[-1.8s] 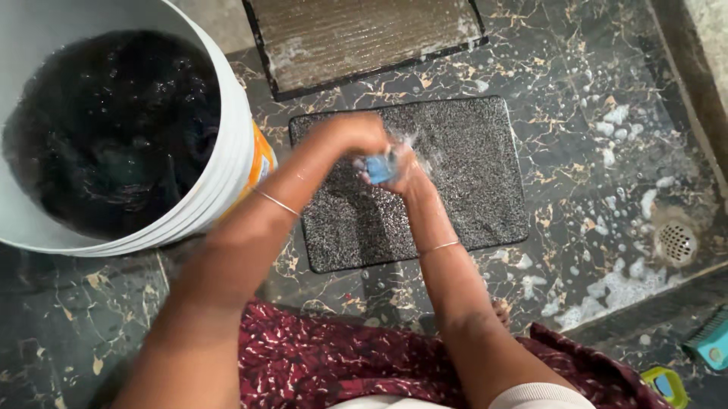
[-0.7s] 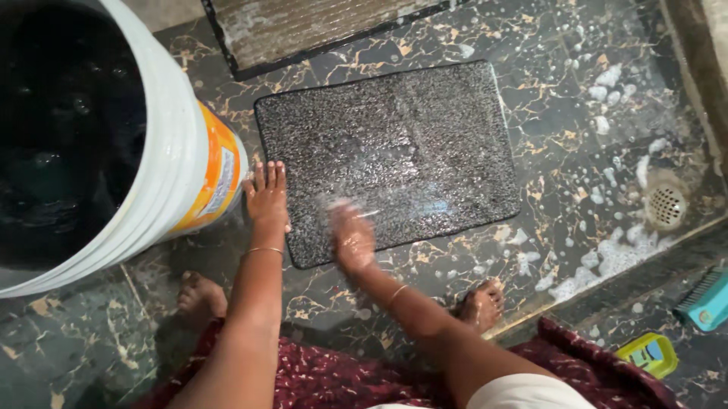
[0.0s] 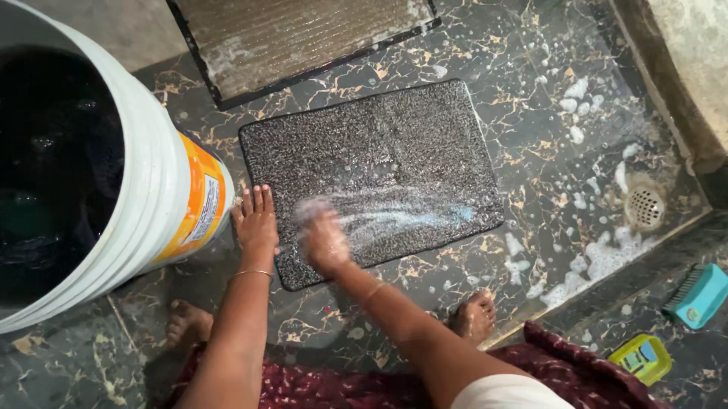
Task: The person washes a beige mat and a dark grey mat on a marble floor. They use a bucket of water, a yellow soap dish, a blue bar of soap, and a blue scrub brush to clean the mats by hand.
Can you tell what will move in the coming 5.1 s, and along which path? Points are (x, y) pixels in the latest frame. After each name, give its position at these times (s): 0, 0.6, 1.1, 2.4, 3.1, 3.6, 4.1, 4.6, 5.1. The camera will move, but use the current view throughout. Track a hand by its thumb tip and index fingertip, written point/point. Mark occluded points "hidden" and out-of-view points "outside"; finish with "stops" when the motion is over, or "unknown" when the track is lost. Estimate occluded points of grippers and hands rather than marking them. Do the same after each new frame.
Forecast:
dark grey speckled mat: (371, 182) (371, 182) (371, 182) (371, 182) (371, 182) (377, 179) (374, 191) (371, 199) (372, 192)
blue bar of soap: (314, 216) (386, 170) (386, 170) (386, 170) (381, 162) (392, 154) (265, 216) (436, 172) (414, 119)
left hand: (271, 235)/(264, 190) (328, 140)/(313, 132) (342, 55)/(344, 38) (291, 3)/outside (287, 168)/(275, 167) (288, 204)/(264, 207) (292, 258)/(280, 266) (287, 258)/(274, 268) (280, 254)/(271, 261)
right hand: (322, 234)/(319, 211) (361, 205)/(390, 188) (325, 177)/(323, 174) (290, 249)/(258, 228) (375, 165)/(386, 150) (380, 165)/(380, 154) (278, 225)/(266, 202) (417, 160)/(445, 155) (403, 138)/(401, 119)

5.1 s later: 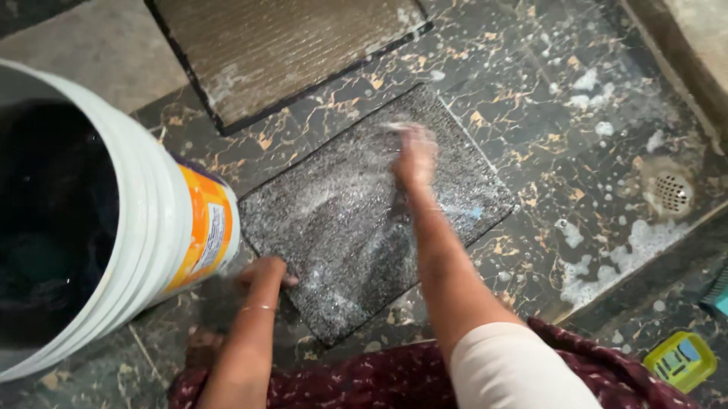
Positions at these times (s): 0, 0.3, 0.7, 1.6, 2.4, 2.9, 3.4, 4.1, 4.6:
dark grey speckled mat: (375, 210) (375, 221) (381, 217) (398, 193) stops
blue bar of soap: (414, 136) (453, 199) (465, 205) (670, 339) (661, 367) stops
turquoise scrub brush: (719, 295) (719, 295) (719, 295) (719, 295) (719, 295) (719, 295) (719, 295) (719, 295) (590, 186)
left hand: (287, 276)/(278, 283) (288, 269)/(280, 274) (344, 230)/(335, 216) (364, 251)/(329, 203) (354, 248)/(341, 197) (338, 232)/(337, 178) (344, 219)/(323, 190) (392, 243)/(356, 195) (394, 233)/(364, 181)
right hand: (404, 154)/(401, 136) (434, 193)/(452, 185) (449, 212)/(453, 199) (659, 314)/(655, 315) (553, 210)/(562, 212) (329, 323)/(317, 287) (414, 239)/(428, 217) (685, 241)/outside (570, 185)/(596, 174)

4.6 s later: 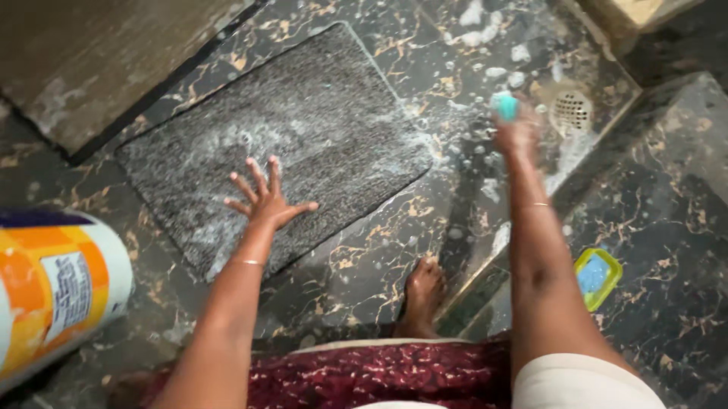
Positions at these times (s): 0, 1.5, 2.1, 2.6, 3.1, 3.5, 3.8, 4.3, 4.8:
turquoise scrub brush: (507, 112) (270, 225) (405, 134) (408, 136) (413, 143) (409, 141) (255, 155) (256, 263) (181, 203)
left hand: (318, 208)/(271, 158) (250, 271)/(203, 205) (253, 266)/(205, 198) (257, 266)/(212, 200) (259, 269)/(212, 201) (258, 268)/(215, 202) (256, 267)/(205, 201) (199, 208)/(199, 216) (175, 211)/(166, 180)
right hand: (495, 113)/(520, 95) (300, 237)/(267, 225) (401, 144)/(406, 110) (405, 144)/(408, 112) (404, 150)/(409, 116) (401, 142)/(412, 114) (272, 168)/(262, 139) (301, 282)/(266, 258) (216, 214)/(179, 190)

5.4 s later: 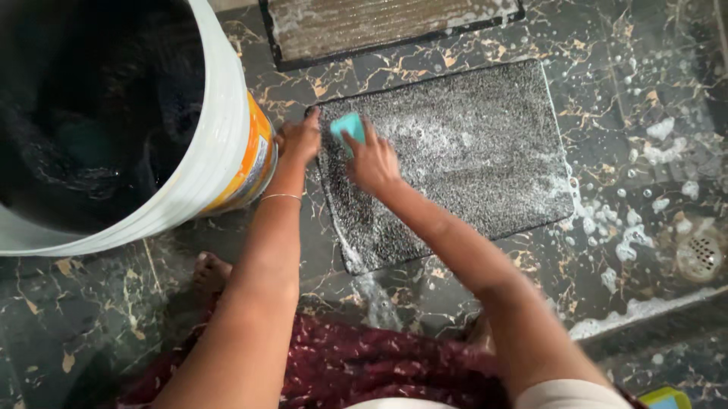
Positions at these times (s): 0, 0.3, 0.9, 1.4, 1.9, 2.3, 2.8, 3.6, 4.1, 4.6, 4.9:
turquoise scrub brush: (350, 134) (335, 133) (365, 138) (400, 263) (370, 124) (417, 266) (390, 153) (402, 142) (500, 206) (488, 125) (440, 123)
left hand: (313, 133)/(315, 111) (321, 127)/(315, 113) (330, 156)/(322, 119) (337, 167)/(318, 122) (335, 171)/(317, 123) (337, 171)/(319, 124) (333, 171)/(314, 125) (358, 180)/(311, 129) (364, 199)/(326, 154) (405, 282)/(375, 253) (440, 274)/(415, 266)
right hand: (356, 160)/(342, 128) (334, 161)/(324, 130) (362, 168)/(356, 140) (417, 295)/(392, 276) (372, 159)/(363, 119) (416, 289)/(410, 264) (395, 185)/(382, 153) (405, 175)/(396, 140) (489, 232)/(494, 201) (481, 154)/(480, 119) (441, 154)/(432, 117)

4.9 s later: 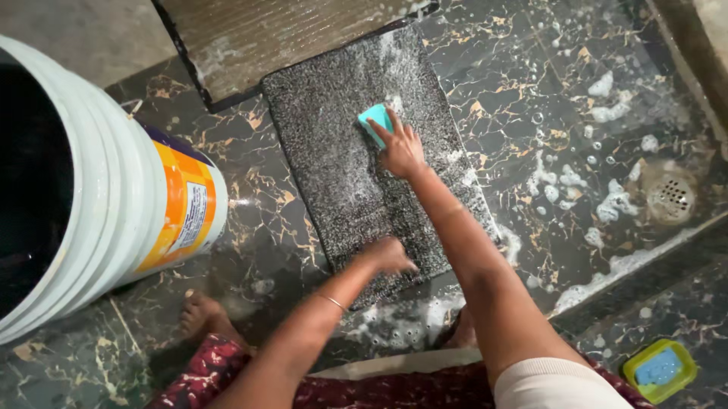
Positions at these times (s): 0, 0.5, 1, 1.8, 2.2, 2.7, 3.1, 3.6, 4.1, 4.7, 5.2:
dark grey speckled mat: (378, 166) (385, 169) (385, 169) (385, 169) (385, 169) (385, 169) (385, 169) (390, 170) (382, 200) (375, 211) (375, 211)
turquoise scrub brush: (379, 125) (369, 180) (326, 190) (439, 139) (367, 140) (519, 165) (395, 172) (478, 161) (464, 169) (356, 176) (301, 188)
left hand: (413, 270)/(390, 268) (327, 222)/(313, 163) (326, 220)/(303, 163) (331, 224)/(305, 168) (330, 220)/(292, 167) (332, 220)/(289, 166) (331, 219)/(280, 171) (347, 200)/(314, 209) (341, 254)/(326, 254) (307, 233)/(265, 182) (306, 229)/(262, 178)
right hand: (388, 154)/(370, 121) (385, 202)/(368, 186) (337, 204)/(323, 184) (429, 150)/(431, 140) (364, 156)/(384, 145) (508, 159)/(525, 151) (393, 194)/(390, 177) (461, 171)/(477, 150) (447, 173)/(468, 158) (365, 205)/(344, 184) (305, 210)/(293, 189)

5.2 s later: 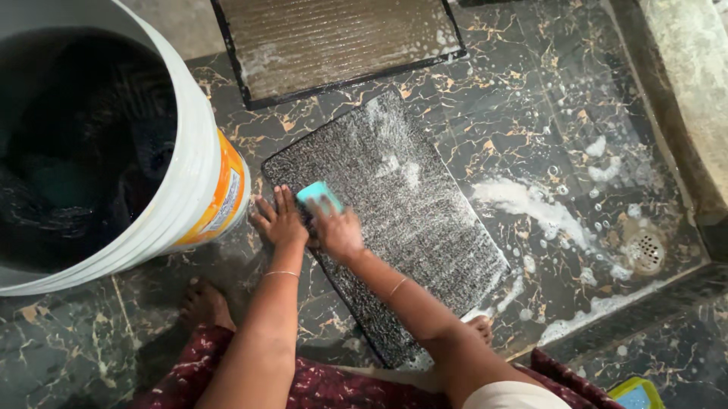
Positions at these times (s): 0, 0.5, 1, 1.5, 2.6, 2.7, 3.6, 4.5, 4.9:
turquoise scrub brush: (320, 200) (488, 178) (500, 188) (321, 191) (512, 182) (484, 172) (444, 171) (444, 173) (447, 179)
left hand: (315, 241)/(282, 186) (313, 245)/(282, 189) (311, 243)/(277, 188) (304, 226)/(266, 172) (297, 196)/(283, 166) (299, 189)/(288, 167) (393, 244)/(371, 205) (391, 247)/(373, 215) (388, 252)/(376, 225)
right hand: (319, 222)/(312, 200) (468, 192)/(483, 172) (481, 198)/(500, 168) (326, 223)/(313, 193) (494, 188)/(514, 174) (469, 180)/(485, 165) (427, 182)/(442, 162) (433, 191)/(444, 165) (431, 198)/(445, 169)

